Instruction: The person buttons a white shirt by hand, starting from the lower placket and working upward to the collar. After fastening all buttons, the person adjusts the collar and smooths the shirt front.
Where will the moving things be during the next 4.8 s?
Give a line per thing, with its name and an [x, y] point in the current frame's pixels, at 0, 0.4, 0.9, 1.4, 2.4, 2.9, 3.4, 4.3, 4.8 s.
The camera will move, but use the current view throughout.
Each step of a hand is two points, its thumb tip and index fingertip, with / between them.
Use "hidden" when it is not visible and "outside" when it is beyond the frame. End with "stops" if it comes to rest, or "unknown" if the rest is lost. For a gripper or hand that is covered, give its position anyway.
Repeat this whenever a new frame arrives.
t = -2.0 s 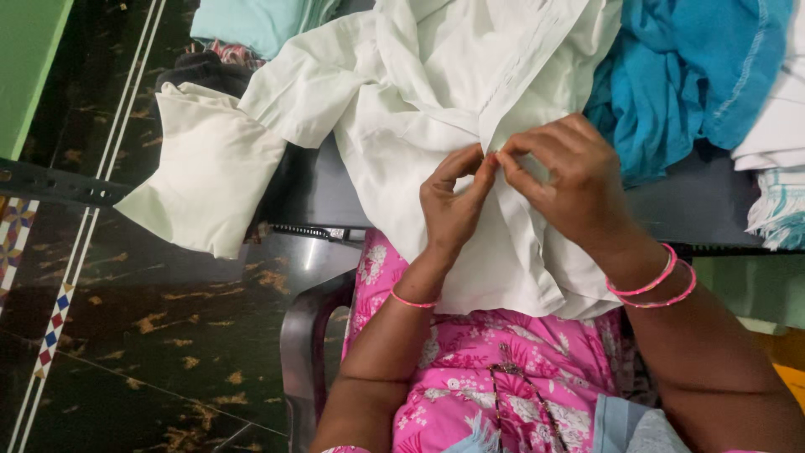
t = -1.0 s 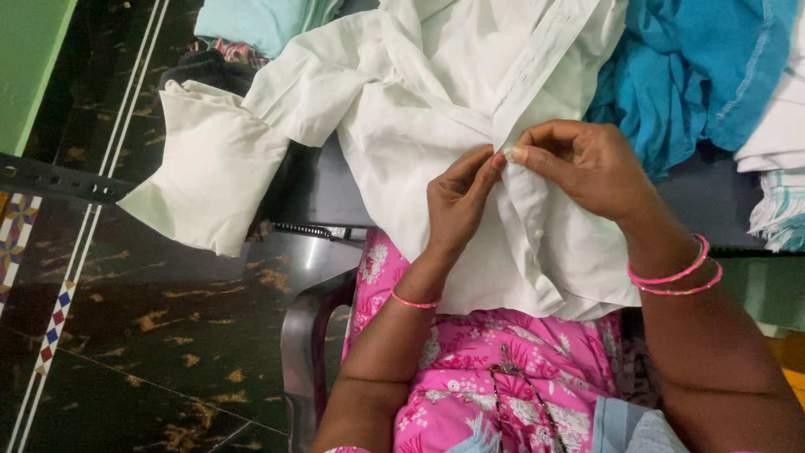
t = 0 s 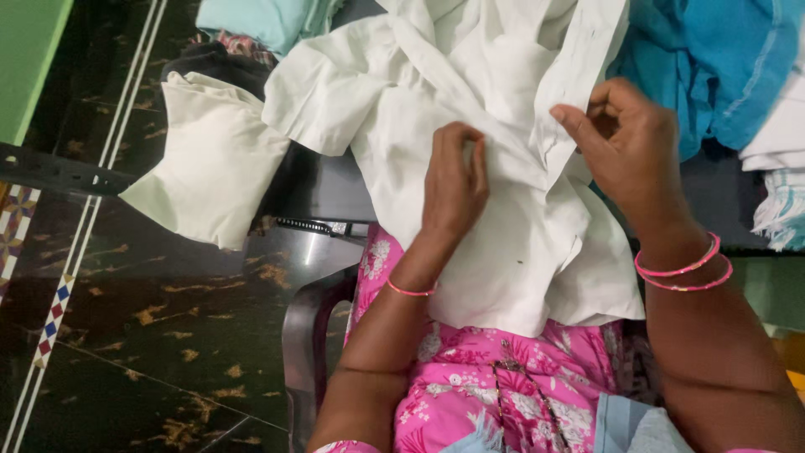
left hand: [481, 144]/[473, 134] [498, 128]/[508, 120] [508, 139]/[521, 137] [505, 140]/[521, 140] [497, 137]/[496, 136] [504, 142]/[483, 132] [498, 144]/[482, 133] [495, 142]/[471, 126] [491, 141]/[474, 133]
right hand: [556, 109]/[575, 113] [551, 118]/[563, 114] [516, 148]/[532, 140] [514, 147]/[529, 138] [525, 142]/[539, 127] [519, 153]/[529, 142] [518, 151]/[526, 133] [517, 150]/[521, 135] [513, 145]/[516, 132]

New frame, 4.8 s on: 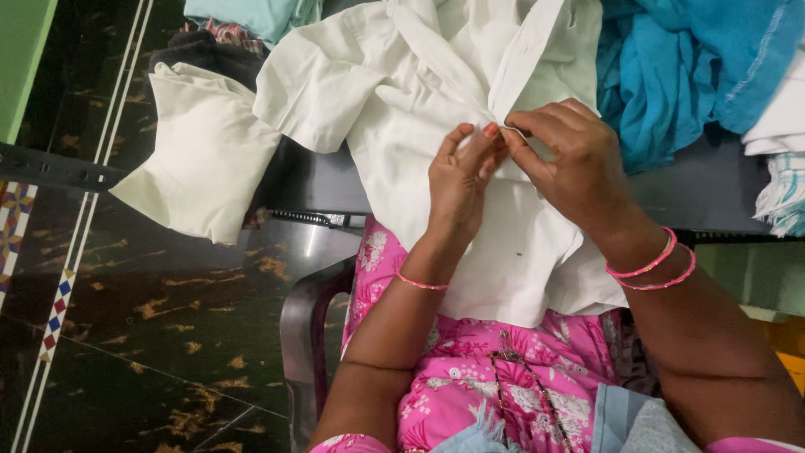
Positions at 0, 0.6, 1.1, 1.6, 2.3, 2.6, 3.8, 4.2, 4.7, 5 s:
left hand: [487, 133]/[471, 124] [497, 130]/[477, 125] [507, 126]/[484, 121] [496, 119]/[476, 121] [490, 120]/[470, 117] [493, 121]/[472, 116] [491, 117]/[503, 116] [501, 124]/[506, 115] [500, 121]/[488, 104] [461, 105]/[452, 89]
right hand: [509, 136]/[513, 123] [521, 130]/[523, 114] [514, 139]/[524, 122] [512, 134]/[524, 119] [511, 139]/[514, 119] [512, 136]/[514, 121] [513, 131]/[517, 107] [522, 128]/[522, 111] [509, 139]/[516, 101] [520, 158]/[533, 106]

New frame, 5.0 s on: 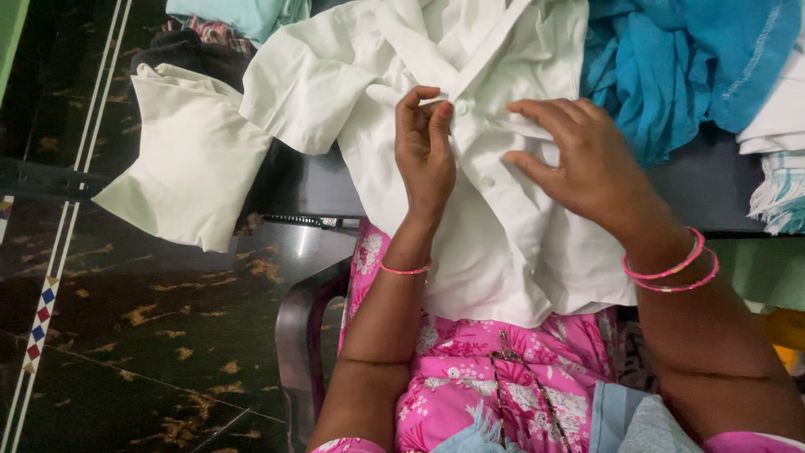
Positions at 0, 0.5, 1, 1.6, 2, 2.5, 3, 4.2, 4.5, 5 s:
white button-up shirt: [475, 128] [477, 127] [481, 127] [482, 128] [489, 127] [500, 128] [490, 140] [473, 141] stops
left hand: [444, 107]/[435, 92] [477, 113]/[462, 89] [477, 121]/[472, 116] [469, 111]/[468, 121] [448, 95]/[466, 83] [489, 77]/[497, 74] [513, 124]/[518, 127] [496, 137]/[501, 133] [491, 135]/[488, 140] [481, 137]/[480, 133]
right hand: [504, 159]/[515, 107] [490, 187]/[497, 126] [511, 205]/[497, 185] [514, 213]/[500, 196] [506, 207]/[507, 188] [518, 63]/[526, 70] [538, 120]/[538, 113] [503, 134]/[514, 122] [502, 131]/[511, 120] [493, 141]/[509, 133]

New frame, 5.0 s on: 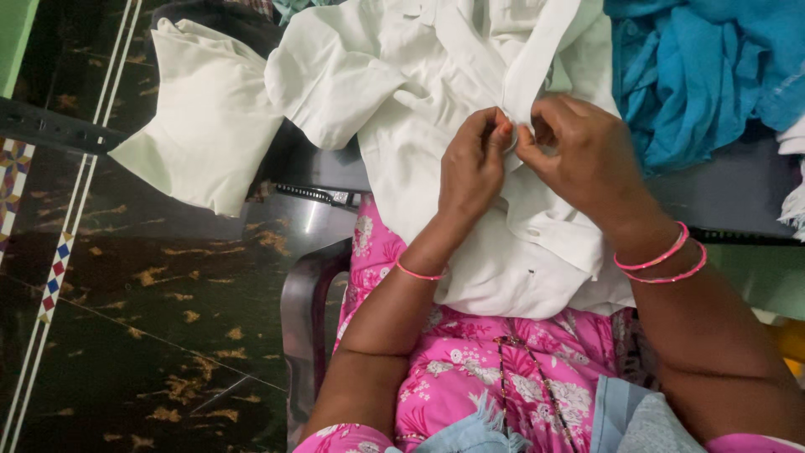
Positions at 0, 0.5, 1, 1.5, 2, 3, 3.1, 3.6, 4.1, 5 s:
left hand: [504, 127]/[504, 123] [506, 123]/[509, 123] [504, 124]/[509, 127] [511, 129]/[517, 133] [508, 121]/[514, 120] [515, 119]/[520, 119] [514, 120]/[520, 117] [522, 119]/[526, 119] [512, 116]/[517, 113] [512, 114]/[512, 107]
right hand: [518, 132]/[536, 126] [522, 128]/[534, 120] [516, 131]/[532, 118] [525, 133]/[539, 115] [526, 128]/[534, 114] [532, 126]/[532, 108] [530, 125]/[534, 107] [530, 132]/[539, 116] [521, 135]/[532, 123] [523, 136]/[529, 119]

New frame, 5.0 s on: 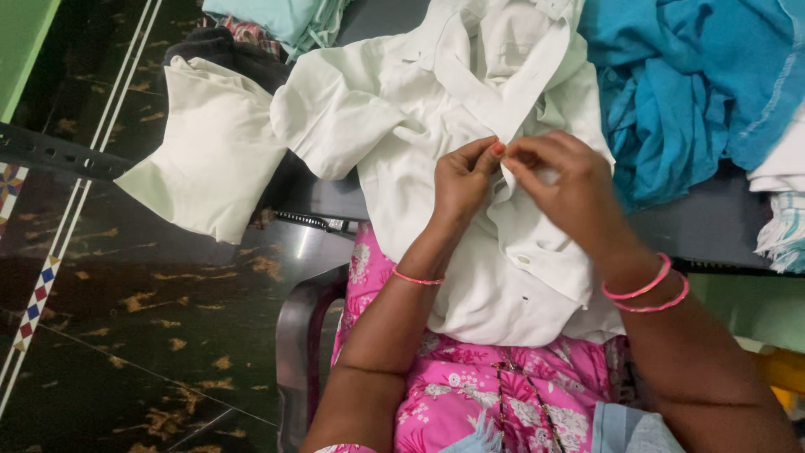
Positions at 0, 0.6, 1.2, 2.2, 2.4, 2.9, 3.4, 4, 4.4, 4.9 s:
white button-up shirt: [483, 161] [480, 159] [483, 158] [487, 161] [490, 159] [501, 143] [514, 137] [517, 133] [518, 133] [508, 143]
left hand: [501, 145]/[501, 139] [495, 141]/[495, 135] [511, 152]/[508, 140] [512, 153]/[507, 134] [509, 158]/[505, 137] [523, 157]/[515, 142] [528, 148]/[520, 124] [536, 153]/[537, 132] [541, 151]/[528, 133] [534, 152]/[536, 147]
right hand: [510, 165]/[515, 149] [512, 160]/[515, 142] [523, 151]/[524, 143] [533, 148]/[525, 162] [529, 152]/[520, 162] [536, 160]/[532, 159] [546, 158]/[542, 148] [554, 134]/[558, 132] [558, 112]/[568, 115] [530, 94]/[554, 78]

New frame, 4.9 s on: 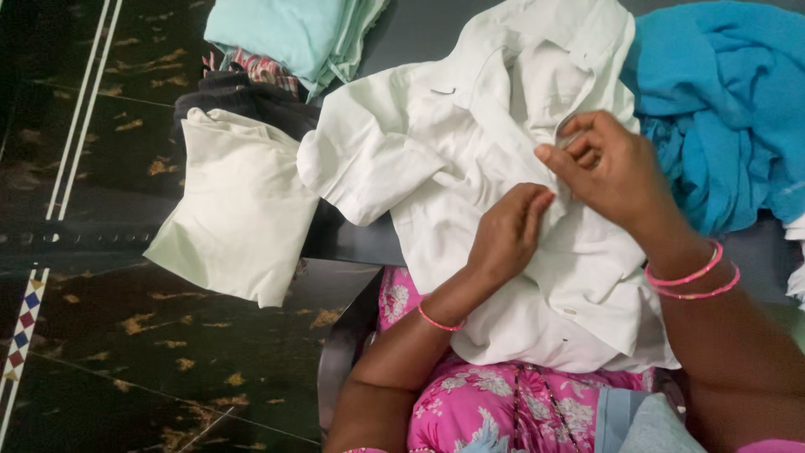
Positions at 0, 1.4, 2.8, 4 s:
white button-up shirt: [523, 191] [518, 177] [509, 179] [511, 181]
left hand: [547, 201]/[548, 195] [505, 94]/[525, 95] [509, 118]/[494, 96] [512, 114]/[485, 104]
right hand: [544, 152]/[564, 136] [555, 86]/[556, 88] [515, 122]/[528, 106] [524, 114]/[532, 101]

